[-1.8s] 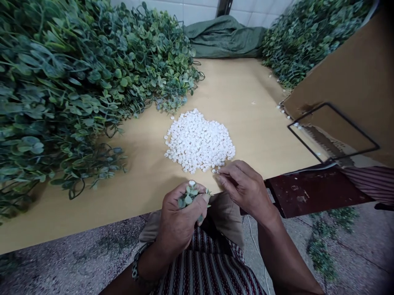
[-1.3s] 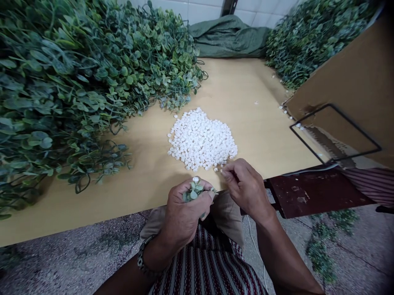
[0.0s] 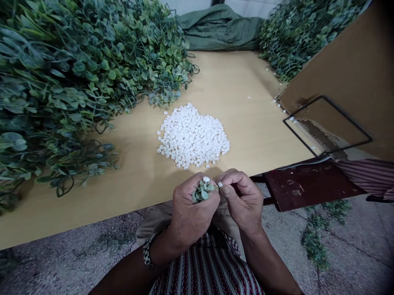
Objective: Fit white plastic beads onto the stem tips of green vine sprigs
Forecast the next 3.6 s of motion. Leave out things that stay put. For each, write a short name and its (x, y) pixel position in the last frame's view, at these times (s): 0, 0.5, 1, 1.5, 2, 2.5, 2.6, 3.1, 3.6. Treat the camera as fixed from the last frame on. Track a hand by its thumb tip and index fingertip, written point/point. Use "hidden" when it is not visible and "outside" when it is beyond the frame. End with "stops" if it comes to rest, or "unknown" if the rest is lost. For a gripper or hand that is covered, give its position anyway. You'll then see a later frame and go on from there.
green vine sprig: (203, 191) (205, 192) (208, 195) (212, 200) (207, 206) (199, 203) (198, 203) (205, 206) (208, 205)
white plastic bead: (220, 184) (217, 185) (219, 189) (221, 198) (223, 207) (214, 209) (213, 209) (220, 214) (223, 214)
white plastic bead: hidden hidden hidden hidden hidden hidden (217, 165) (215, 186) (215, 185)
left hand: (213, 190)/(213, 197) (212, 189)/(213, 199) (217, 191)/(216, 205) (224, 200)/(220, 207) (210, 196)/(211, 202) (203, 187)/(203, 194) (203, 187)/(203, 191) (210, 190)/(208, 198) (212, 189)/(211, 197)
right hand: (221, 184)/(223, 189) (220, 186)/(219, 191) (222, 192)/(219, 194) (225, 195)/(222, 200) (229, 179)/(227, 182) (218, 163)/(216, 168) (220, 166)/(219, 171) (216, 186)/(217, 192) (217, 185)/(218, 190)

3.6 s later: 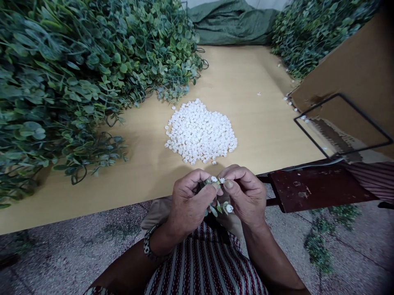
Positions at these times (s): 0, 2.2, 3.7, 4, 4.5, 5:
green vine sprig: hidden (89, 158) (116, 145) (126, 199) (156, 198) (161, 199)
right hand: (224, 180)/(225, 185) (127, 157)/(136, 165) (158, 143)/(156, 149) (163, 225)/(151, 218) (194, 214)/(176, 213) (191, 223)/(173, 219)

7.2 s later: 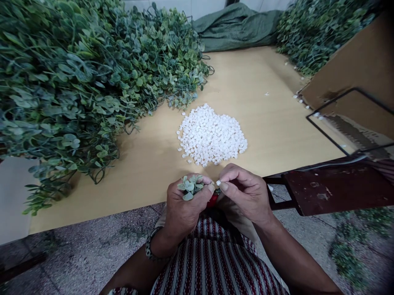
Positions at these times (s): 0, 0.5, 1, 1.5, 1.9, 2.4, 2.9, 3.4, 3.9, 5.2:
green vine sprig: (193, 187) (195, 187) (196, 189) (198, 190) (201, 185) (212, 189) (207, 180) (214, 181) (220, 185) (220, 184)
white plastic bead: (218, 183) (218, 181) (216, 180) (215, 181) (218, 181) (221, 179) (223, 177) (231, 183) (237, 196) hidden
white plastic bead: hidden hidden hidden hidden hidden hidden hidden (240, 165) (236, 178) (232, 179)
left hand: (213, 184)/(212, 185) (212, 183)/(211, 183) (211, 183)/(209, 187) (214, 182)/(211, 187) (218, 184)/(216, 186) (225, 191)/(219, 195) (216, 178)/(213, 184) (223, 177)/(219, 184) (231, 183)/(234, 187) (227, 185)/(230, 194)
right hand: (219, 183)/(222, 188) (219, 182)/(221, 186) (218, 181)/(218, 186) (219, 183)/(215, 187) (226, 185)/(219, 184) (229, 182)/(225, 191) (238, 154)/(236, 159) (243, 162)/(242, 167) (238, 175)/(237, 181) (235, 180)/(234, 183)

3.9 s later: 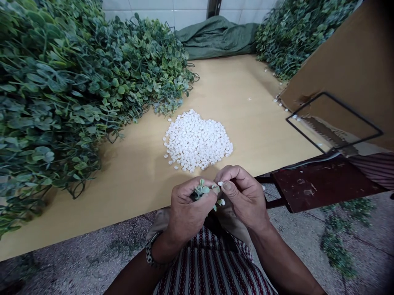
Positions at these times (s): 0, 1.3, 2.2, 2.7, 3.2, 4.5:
green vine sprig: (206, 192) (205, 191) (206, 191) (214, 199) (216, 199) (218, 198)
white plastic bead: (220, 184) (217, 184) (216, 185) (221, 188) (226, 192) (228, 195)
left hand: (216, 189)/(219, 193) (212, 191)/(215, 200) (216, 188)/(218, 198) (225, 200)/(223, 202) (218, 191)/(223, 198) (217, 187)/(216, 202)
right hand: (221, 181)/(222, 187) (220, 185)/(219, 188) (222, 190)/(218, 190) (224, 188)/(223, 195) (234, 173)/(229, 177) (224, 179)/(224, 184)

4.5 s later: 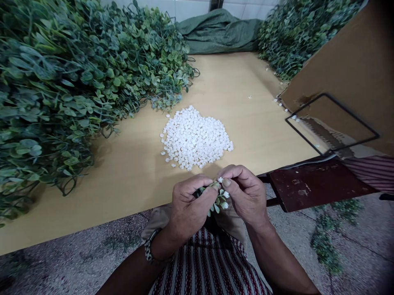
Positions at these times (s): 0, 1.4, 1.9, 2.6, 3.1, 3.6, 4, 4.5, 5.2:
left hand: (215, 186)/(214, 202) (215, 187)/(217, 201) (215, 185)/(214, 202) (215, 186)/(215, 202) (214, 186)/(214, 202) (215, 186)/(222, 198) (215, 186)/(220, 200) (215, 185)/(219, 199) (215, 184)/(221, 196)

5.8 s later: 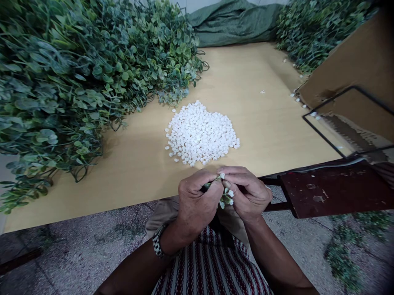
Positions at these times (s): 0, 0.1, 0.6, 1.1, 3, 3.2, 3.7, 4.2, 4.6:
green vine sprig: hidden hidden hidden hidden hidden (40, 165) (72, 177) (89, 170) (139, 182)
left hand: (217, 182)/(225, 195) (218, 182)/(224, 195) (218, 183)/(222, 197) (222, 180)/(223, 193) (218, 209)/(216, 208) (144, 254)/(162, 250) (47, 179)/(73, 166) (95, 199)/(129, 189) (153, 191)/(154, 173)
right hand: (222, 181)/(220, 180) (222, 181)/(220, 180) (224, 179)/(221, 181) (226, 178)/(223, 175) (211, 158)/(203, 151) (128, 165)/(125, 168) (104, 181)/(110, 189) (131, 185)/(117, 191) (160, 222)/(160, 211)

